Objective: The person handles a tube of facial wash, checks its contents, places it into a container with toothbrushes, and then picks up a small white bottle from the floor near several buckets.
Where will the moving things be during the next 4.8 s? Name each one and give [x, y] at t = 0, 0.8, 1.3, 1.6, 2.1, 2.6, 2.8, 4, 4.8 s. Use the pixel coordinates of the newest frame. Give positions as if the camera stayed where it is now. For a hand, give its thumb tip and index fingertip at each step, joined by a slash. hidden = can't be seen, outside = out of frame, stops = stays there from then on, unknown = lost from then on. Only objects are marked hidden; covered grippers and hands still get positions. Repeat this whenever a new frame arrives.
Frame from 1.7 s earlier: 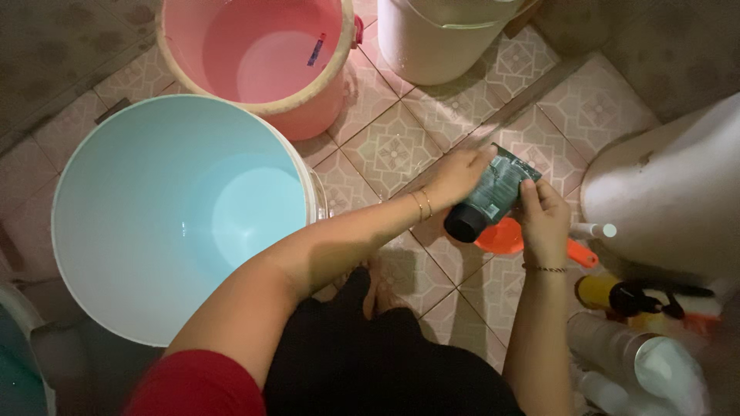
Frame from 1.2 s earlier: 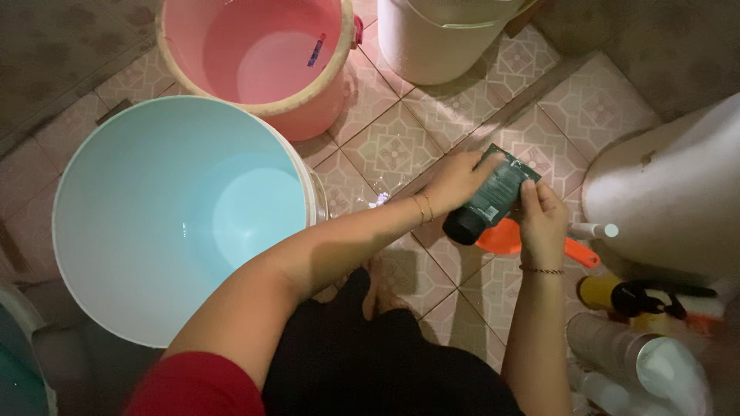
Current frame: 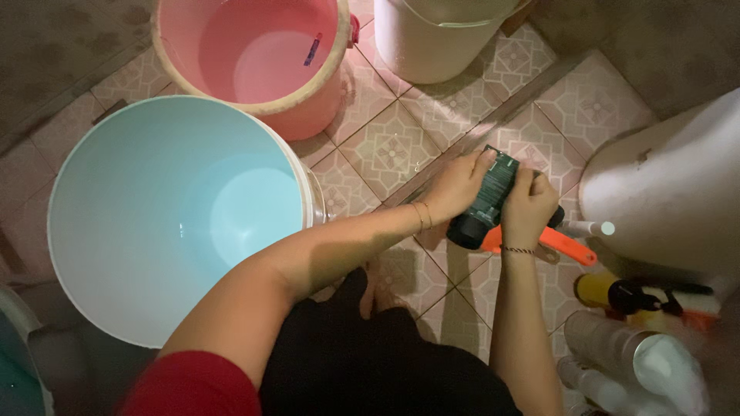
dark green facial wash tube: [488, 196] [475, 192] [475, 194] [485, 199] [487, 198] [477, 192] [479, 191] [487, 180] [501, 182]
left hand: [491, 152]/[489, 162] [502, 165]/[485, 171] [488, 147]/[483, 166] [488, 157]/[483, 170] [492, 153]/[489, 168] [495, 148]/[489, 162] [502, 159]/[491, 168] [474, 133]/[478, 144] [494, 149]/[498, 147]
right hand: [525, 163]/[516, 183] [524, 176]/[509, 186] [524, 175]/[508, 190] [512, 168]/[505, 180] [521, 170]/[510, 188] [527, 173]/[511, 187] [528, 175]/[510, 185] [535, 184]/[534, 207] [478, 189]/[486, 180]

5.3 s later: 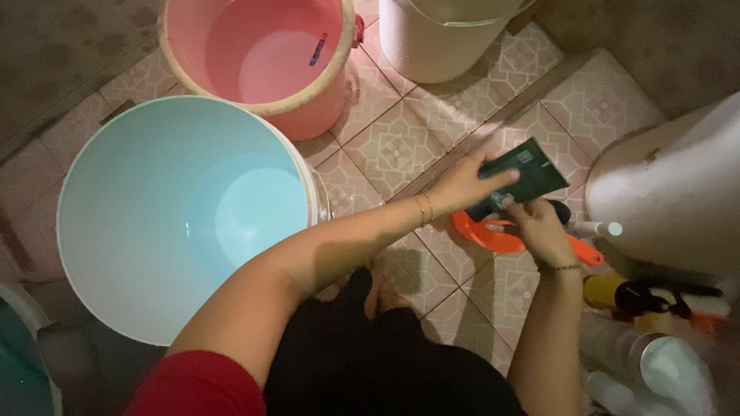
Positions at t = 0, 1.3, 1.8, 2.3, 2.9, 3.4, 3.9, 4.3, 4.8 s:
dark green facial wash tube: [517, 180] [489, 170] [489, 169] [489, 168] [492, 161] [496, 149] [496, 148] [507, 156] [501, 158]
left hand: [512, 178]/[498, 165] [475, 158]/[485, 158] [480, 154]/[500, 162] [483, 157]/[497, 160] [482, 151]/[494, 162] [481, 158]/[490, 156] [483, 154]/[492, 153] [489, 165]/[493, 167] [478, 158]/[486, 161]
right hand: [506, 199]/[503, 209] [513, 171]/[506, 165] [488, 198]/[505, 170] [489, 196]/[502, 168] [484, 210]/[489, 185] [497, 209]/[500, 213] [540, 163]/[533, 190] [554, 158]/[535, 158] [499, 208]/[503, 225]

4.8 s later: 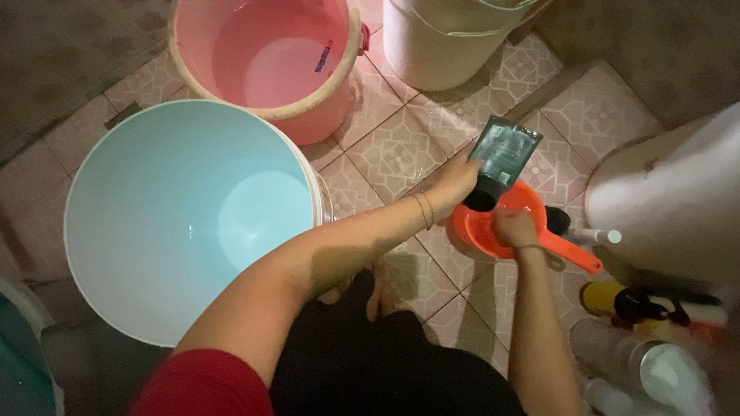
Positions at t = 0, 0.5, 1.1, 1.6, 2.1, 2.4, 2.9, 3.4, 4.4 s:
dark green facial wash tube: [501, 161] [506, 169] [501, 176] [524, 176] [511, 180] [503, 170] [496, 162] [505, 169] [553, 183]
left hand: [478, 161]/[486, 164] [478, 166]/[489, 162] [488, 165]/[501, 166] [511, 198]/[519, 174] [497, 167]/[499, 162] [488, 163]/[486, 163] [483, 166]/[480, 155] [492, 177]/[491, 164] [519, 190]/[525, 171]
right hand: [498, 211]/[502, 227] [496, 180]/[490, 158] [515, 185]/[529, 159] [534, 171]/[533, 159] [548, 188]/[532, 173] [499, 206]/[499, 214] [526, 187]/[527, 188] [551, 155]/[547, 148] [550, 199]/[551, 195]

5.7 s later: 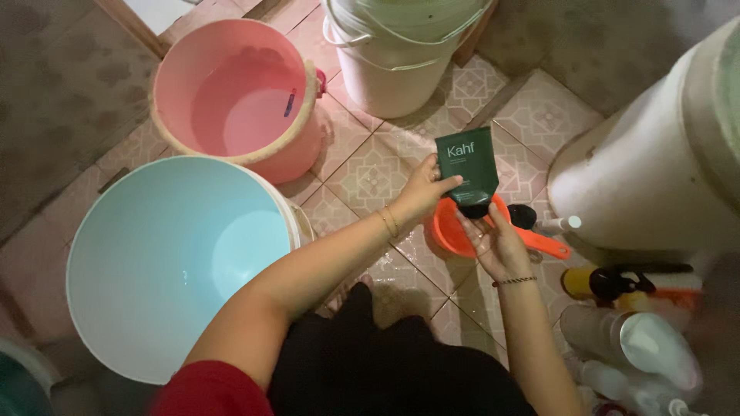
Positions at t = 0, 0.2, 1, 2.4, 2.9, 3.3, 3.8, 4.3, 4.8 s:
dark green facial wash tube: [468, 171] [475, 176] [581, 231] hidden outside outside outside outside outside
left hand: [458, 180]/[455, 160] [461, 185]/[449, 160] [523, 234]/[530, 200] outside outside outside outside outside outside
right hand: [493, 205]/[476, 197] [503, 209]/[486, 205] [556, 229]/[575, 205] outside outside outside outside outside outside

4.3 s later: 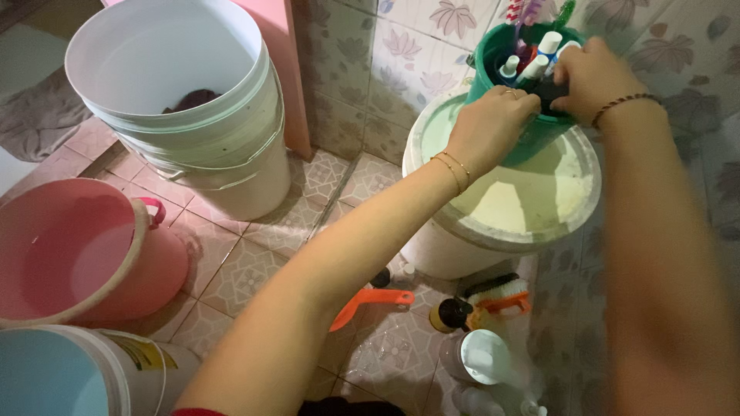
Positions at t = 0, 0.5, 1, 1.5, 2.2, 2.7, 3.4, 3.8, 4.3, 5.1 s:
dark green facial wash tube: [550, 90] [546, 95] [550, 98] [551, 101] [558, 109] hidden hidden hidden hidden hidden
left hand: [521, 120]/[531, 114] [523, 119]/[531, 114] [508, 125]/[531, 99] [505, 130]/[525, 108] [519, 128]/[530, 106] [465, 169]/[470, 149] [398, 292]/[397, 273] [393, 293]/[395, 274] [402, 291]/[408, 284] [383, 289]/[389, 278]
right hand: [558, 108]/[568, 80] [562, 106]/[565, 93] [563, 102]/[571, 96] [571, 109]/[575, 102] [590, 86]/[590, 84] [551, 165]/[546, 163] [427, 285]/[428, 278] [412, 298]/[421, 287] [406, 289]/[411, 281] [388, 295]/[397, 283]

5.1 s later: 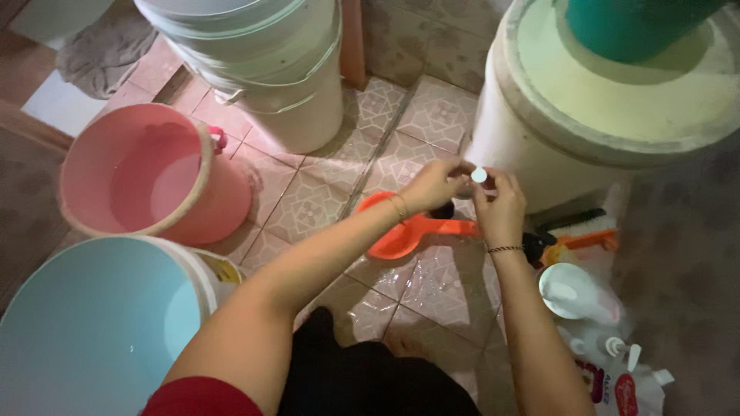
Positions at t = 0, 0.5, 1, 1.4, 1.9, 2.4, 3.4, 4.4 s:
small white bottle with blue label: [474, 181] [379, 203] [351, 212] [348, 203] [353, 207] [372, 201] [374, 182] [372, 181]
left hand: [467, 180]/[472, 171] [353, 175]/[376, 180] [329, 189]/[356, 199] [322, 182]/[348, 193] [333, 175]/[353, 182] [352, 176]/[369, 189] [360, 186]/[355, 169] [362, 187]/[359, 165]
right hand: [474, 183]/[484, 171] [384, 194]/[389, 182] [361, 185]/[358, 188] [385, 213]/[393, 218] [325, 172]/[323, 185] [362, 170]/[365, 166] [377, 157]/[368, 158] [383, 161]/[372, 158]

